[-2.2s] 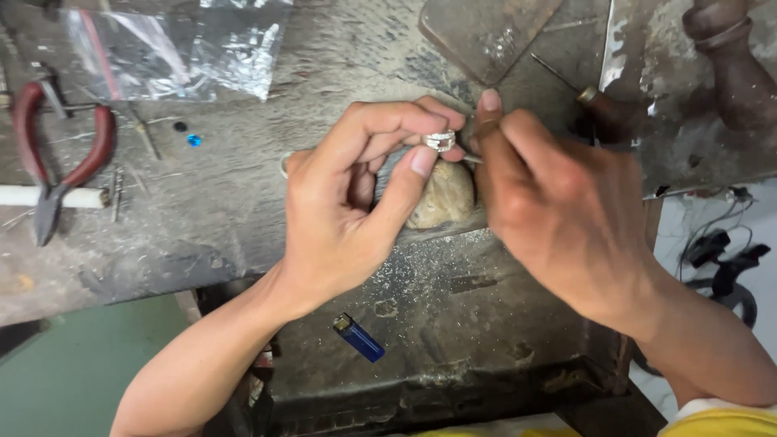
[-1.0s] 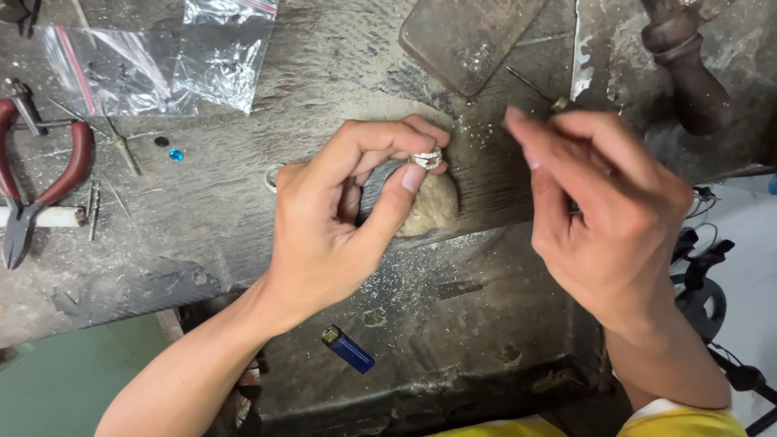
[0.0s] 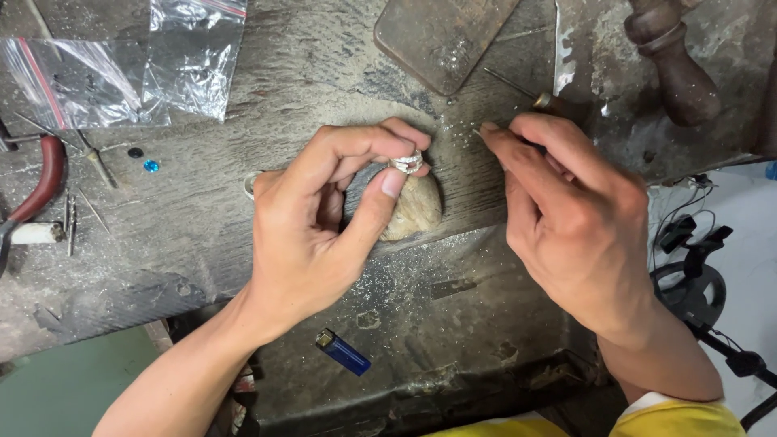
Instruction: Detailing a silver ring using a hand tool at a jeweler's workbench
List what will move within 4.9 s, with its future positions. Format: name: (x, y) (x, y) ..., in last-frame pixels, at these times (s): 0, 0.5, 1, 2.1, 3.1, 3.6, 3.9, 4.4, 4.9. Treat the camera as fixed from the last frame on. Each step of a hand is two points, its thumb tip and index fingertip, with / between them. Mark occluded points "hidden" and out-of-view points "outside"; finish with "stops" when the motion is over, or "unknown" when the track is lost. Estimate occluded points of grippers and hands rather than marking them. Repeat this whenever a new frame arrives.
silver ring: (408, 163) (437, 197) (433, 200) (432, 201) (428, 204) (436, 204) stops
thin metal graver tool: (484, 136) (503, 189) (461, 211) (450, 207) (444, 208) (479, 169) (499, 148) (528, 116) (521, 115)
awl with round wooden handle and brass collar: (543, 102) (543, 102) (543, 102) (543, 102) (543, 102) (543, 102) (549, 93) (541, 73) (541, 73)
left hand: (399, 171)/(405, 149) (432, 201)/(449, 190) (425, 209)/(443, 194) (439, 207)/(444, 202) (436, 207)/(441, 205) (444, 209)/(444, 199) stops
right hand: (511, 157)/(492, 128) (538, 190)/(513, 181) (510, 207)/(474, 202) (482, 206)/(458, 200) (488, 226)/(452, 205) (517, 216)/(500, 196) (562, 148)/(554, 121) (554, 138)/(539, 107) (549, 132)/(531, 107)

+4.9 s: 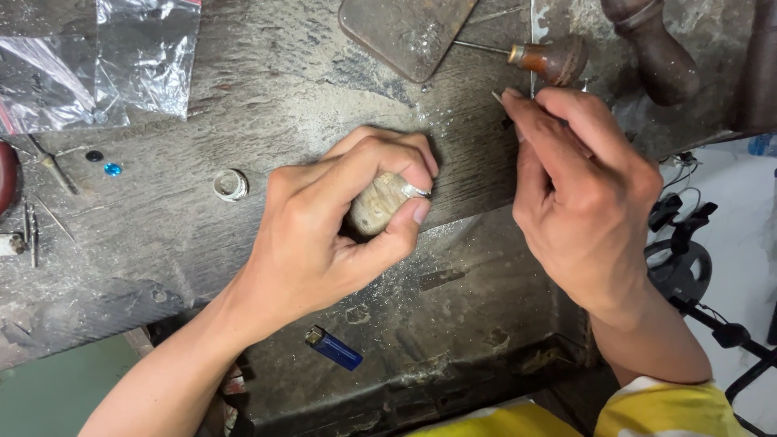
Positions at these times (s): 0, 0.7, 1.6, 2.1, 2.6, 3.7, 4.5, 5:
thin metal graver tool: (500, 100) (505, 102) (512, 110) (497, 100) (500, 103) (422, 194) stops
awl with round wooden handle and brass collar: (518, 55) (514, 71) (512, 78) (512, 70) (508, 76) stops
left hand: (425, 198)/(418, 186) (422, 201)/(420, 186) (425, 196)/(421, 184) (423, 197)/(420, 184) (423, 197)/(420, 184) (412, 196)/(410, 188) (411, 194)/(410, 191) (402, 201)/(412, 191)
right hand: (530, 117)/(510, 91) (533, 120)/(518, 94) (544, 117)/(529, 103) (542, 115)/(509, 93) (528, 111)/(517, 94) (454, 204)/(434, 187) (451, 203)/(434, 188) (454, 214)/(428, 188)

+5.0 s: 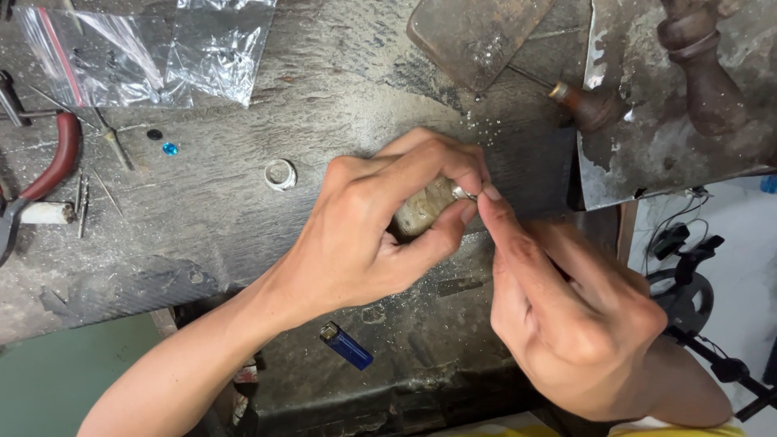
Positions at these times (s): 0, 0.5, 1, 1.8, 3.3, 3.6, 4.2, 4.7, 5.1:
thin metal graver tool: (474, 198) (475, 197) (526, 52) (507, 138) (490, 202) (476, 197) stops
left hand: (459, 203)/(474, 194) (456, 204)/(471, 192) (472, 201)/(472, 189) (473, 201)/(478, 184) (477, 203)/(478, 192) (474, 202)/(475, 188) (474, 201)/(471, 189) (465, 200)/(470, 192) (460, 202)/(469, 195)
right hand: (507, 220)/(483, 193) (520, 230)/(482, 195) (576, 63)/(534, 43) (533, 169)/(518, 130) (535, 209)/(507, 196) (516, 209)/(490, 190) (510, 212)/(487, 187) (496, 213)/(484, 190) (513, 226)/(477, 193)

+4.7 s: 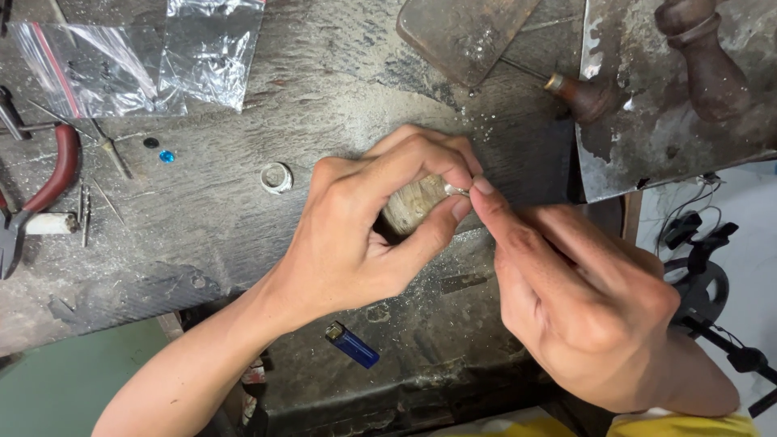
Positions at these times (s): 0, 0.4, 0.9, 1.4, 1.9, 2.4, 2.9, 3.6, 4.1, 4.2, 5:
silver ring: (454, 189) (449, 193) (446, 196) (446, 198) (452, 200) (450, 200) (445, 197) (435, 207) (451, 200) (454, 193) (458, 183)
thin metal graver tool: (466, 192) (463, 195) (464, 195) (466, 196) (469, 197) (465, 196) (466, 192) (461, 194) (492, 199) (487, 203) hidden
left hand: (456, 198)/(460, 190) (452, 200)/(459, 193) (454, 210)/(458, 199) (445, 209)/(459, 199) (458, 210)/(460, 197) (452, 208)/(460, 201) (454, 210)/(456, 201) (452, 216)/(445, 212) (449, 211)/(460, 195) (446, 204)/(461, 192) (439, 189)/(459, 166)
right hand: (489, 210)/(476, 187) (506, 222)/(469, 191) (500, 228)/(474, 196) (491, 223)/(477, 196) (506, 223)/(478, 197) (504, 220)/(473, 194) (517, 208)/(472, 198) (497, 224)/(482, 216) (504, 213)/(496, 190) (493, 212)/(486, 190) (518, 48)/(489, 19)

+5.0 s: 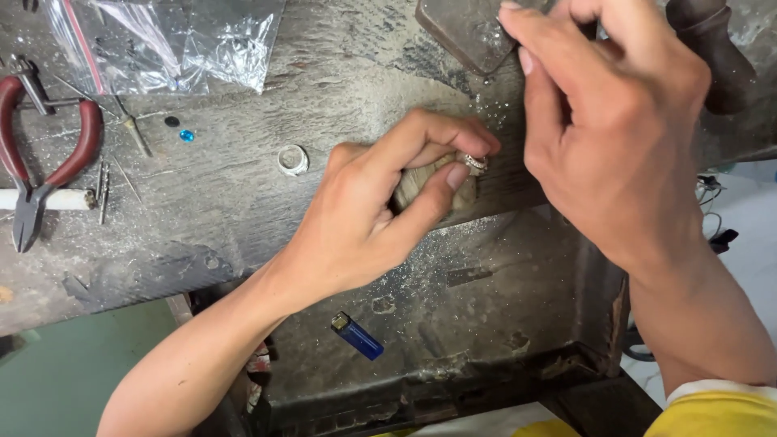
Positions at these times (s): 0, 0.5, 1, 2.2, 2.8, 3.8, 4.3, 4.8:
silver ring: (476, 163) (476, 165) (472, 155) (452, 135) (476, 165) (468, 174) stops
thin metal graver tool: hidden hidden (514, 127) (515, 111) (524, 149) (479, 178) stops
left hand: (457, 168)/(477, 146) (459, 168)/(479, 149) (461, 160)/(470, 140) (438, 145)/(450, 125) (474, 177)/(483, 159) (470, 180)/(472, 170) (466, 182)/(472, 171) (457, 184)/(468, 175)
right hand: (536, 35)/(509, 5) (563, 39)/outside (541, 152)/(525, 119) (543, 129)/(527, 102) (555, 159)/(543, 146) (515, 185)/(493, 170) (503, 189)/(487, 170) (510, 189)/(487, 175)

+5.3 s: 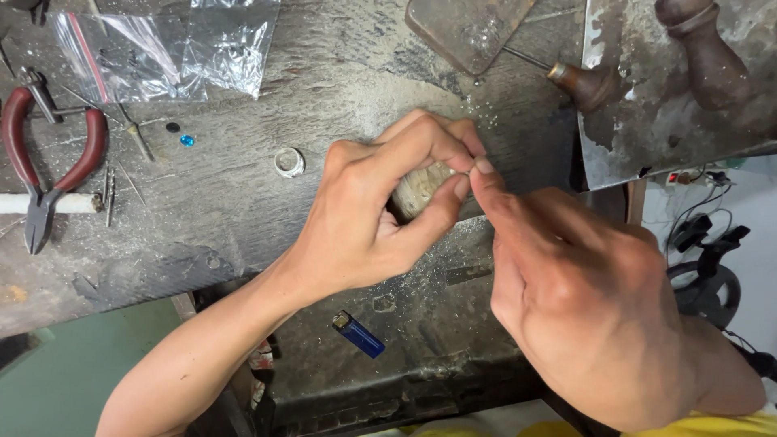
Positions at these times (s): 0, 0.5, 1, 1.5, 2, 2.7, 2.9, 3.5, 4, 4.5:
silver ring: (459, 172) (468, 166) stops
thin metal graver tool: (469, 172) (480, 148) (491, 126) (502, 104) (511, 105) (515, 117) stops
left hand: (455, 179)/(463, 175) (464, 175)/(464, 168) (466, 172)/(464, 165) (470, 172)/(469, 160) (467, 172)/(468, 160) (467, 174)/(464, 162) (467, 174)/(464, 162) (467, 174)/(464, 162) (465, 172)/(466, 160) (466, 171)/(467, 156)
right hand: (497, 217)/(478, 167) (566, 109)/(540, 72) (542, 38)/(510, 17) (538, 120)/(511, 90) (537, 125)/(523, 99) (549, 140)/(527, 106) (548, 140)/(524, 107) (550, 131)/(525, 103) (549, 136)/(529, 112) (551, 137)/(526, 107)

